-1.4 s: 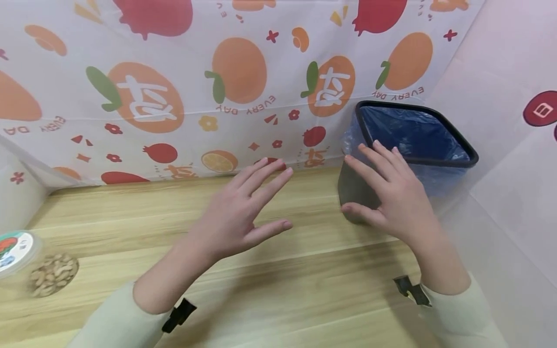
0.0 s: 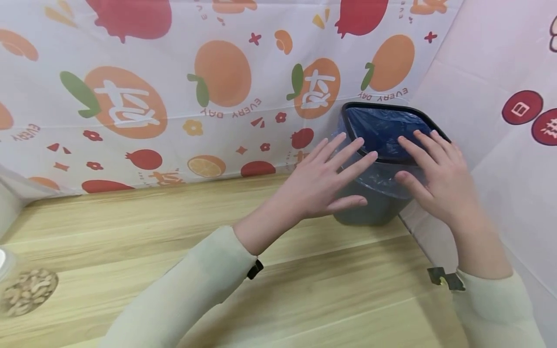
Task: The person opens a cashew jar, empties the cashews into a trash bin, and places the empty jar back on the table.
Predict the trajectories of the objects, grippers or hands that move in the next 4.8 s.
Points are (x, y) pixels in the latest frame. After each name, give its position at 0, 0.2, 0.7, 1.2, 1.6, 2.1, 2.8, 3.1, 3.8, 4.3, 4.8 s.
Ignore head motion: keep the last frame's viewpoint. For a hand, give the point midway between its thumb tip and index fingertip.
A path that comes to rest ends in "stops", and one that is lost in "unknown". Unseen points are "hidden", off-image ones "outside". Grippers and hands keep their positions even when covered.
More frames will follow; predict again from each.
dark trash bin with blue liner: (385, 162) (385, 162) (385, 162) (385, 162) (385, 161) (379, 162) (364, 161) (359, 161) (343, 162) (329, 163) (318, 163)
left hand: (357, 181) (364, 177) (371, 169) (378, 163) (372, 158) (365, 160) (350, 160) (344, 161) (327, 163) (313, 164) (302, 165)
right hand: (385, 157) (393, 152) (403, 151) (398, 158) (396, 158) (389, 159) (375, 157) (370, 158) (354, 159) (341, 159) (330, 160)

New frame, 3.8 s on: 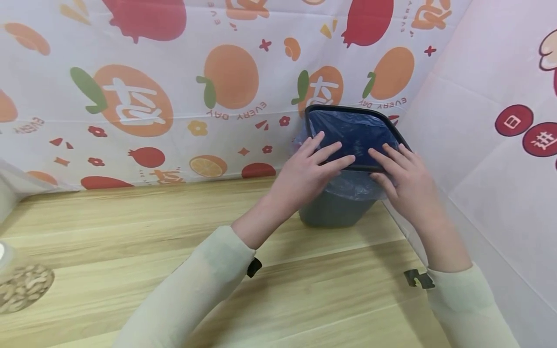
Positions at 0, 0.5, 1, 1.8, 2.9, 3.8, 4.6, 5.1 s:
dark trash bin with blue liner: (348, 166) (335, 166) (325, 166) (309, 165) (286, 165) (271, 165) (254, 165) (246, 166)
left hand: (332, 167) (319, 167) (308, 168) (291, 166) (267, 167) (251, 167) (230, 169) (219, 171)
right hand: (357, 163) (345, 163) (335, 163) (318, 162) unknown

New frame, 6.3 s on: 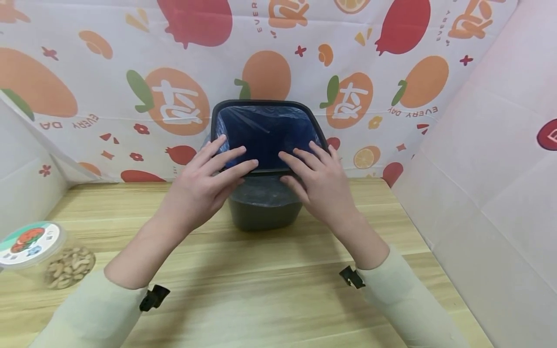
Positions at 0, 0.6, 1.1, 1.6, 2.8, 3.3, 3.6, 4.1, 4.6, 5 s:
clear plastic cashew jar: (55, 261) (55, 261) (55, 261) (55, 261) (55, 261) (55, 261) (48, 252) (62, 250) (97, 245) (138, 241)
round jar lid with printed label: (30, 243) (30, 243) (30, 243) (30, 243) (30, 243) (30, 243) (33, 238) (44, 236) (83, 229) (126, 227)
left hand: (233, 173) (225, 172) (212, 177) (141, 190) (37, 235) (48, 240) (45, 238) (59, 237) (99, 234) (139, 234)
right hand: (265, 167) (258, 169) (251, 177) (184, 231) (64, 255) (46, 253) (37, 255) (56, 251) (94, 244) (136, 244)

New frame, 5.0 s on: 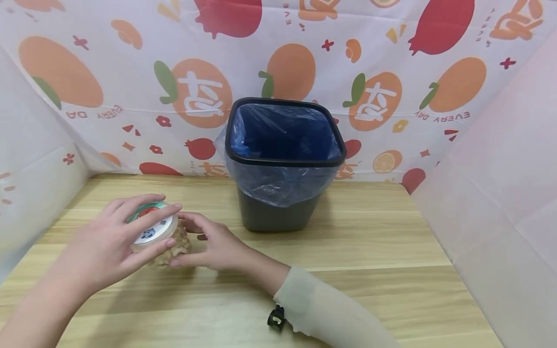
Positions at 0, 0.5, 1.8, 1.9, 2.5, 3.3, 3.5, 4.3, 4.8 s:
clear plastic cashew jar: (166, 242) (224, 237) (285, 250) (285, 252) (286, 255) (284, 247) (285, 249) stops
round jar lid with printed label: (152, 224) (210, 222) (272, 240) (272, 243) (275, 246) (271, 236) (271, 238) (273, 246) (272, 241)
left hand: (159, 229) (207, 229) (270, 246) (273, 248) (276, 248) (266, 231) (268, 236) (261, 256) (258, 250)
right hand: (155, 238) (199, 238) (246, 250) (247, 254) (248, 255) (244, 244) (247, 248) (250, 255) (252, 253)

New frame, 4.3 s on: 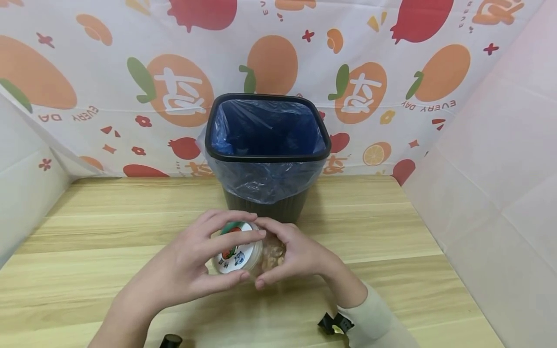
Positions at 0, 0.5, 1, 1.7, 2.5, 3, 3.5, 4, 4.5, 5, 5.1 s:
left hand: (241, 257) (239, 251) (241, 260) (241, 245) (243, 260) (241, 247) (241, 257) (240, 258) (238, 246) (238, 262) (239, 262)

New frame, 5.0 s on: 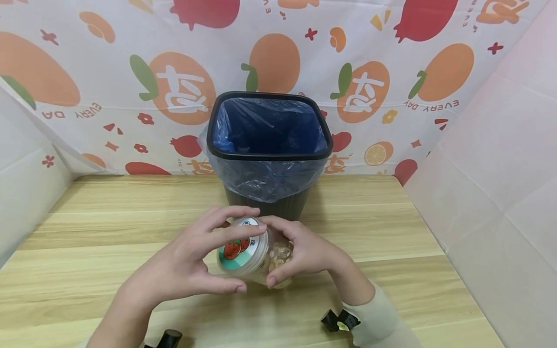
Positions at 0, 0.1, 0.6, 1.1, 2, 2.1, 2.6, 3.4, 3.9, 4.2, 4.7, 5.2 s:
clear plastic cashew jar: (271, 254) (271, 255) (268, 251) (267, 248) (271, 248) (271, 248) (270, 248) (272, 241) (271, 237) stops
round jar lid with printed label: (242, 246) (242, 247) (239, 244) (238, 242) (244, 242) (244, 242) (241, 243) (229, 238) (213, 233) (209, 228) (203, 226) (198, 225)
left hand: (239, 260) (240, 260) (239, 255) (239, 249) (243, 259) (243, 259) (242, 253) (234, 241) (217, 236) (210, 233) (205, 230) (201, 228)
right hand: (241, 253) (242, 253) (240, 252) (240, 251) (246, 250) (246, 250) (245, 251) (246, 244) (252, 239) (256, 237) stops

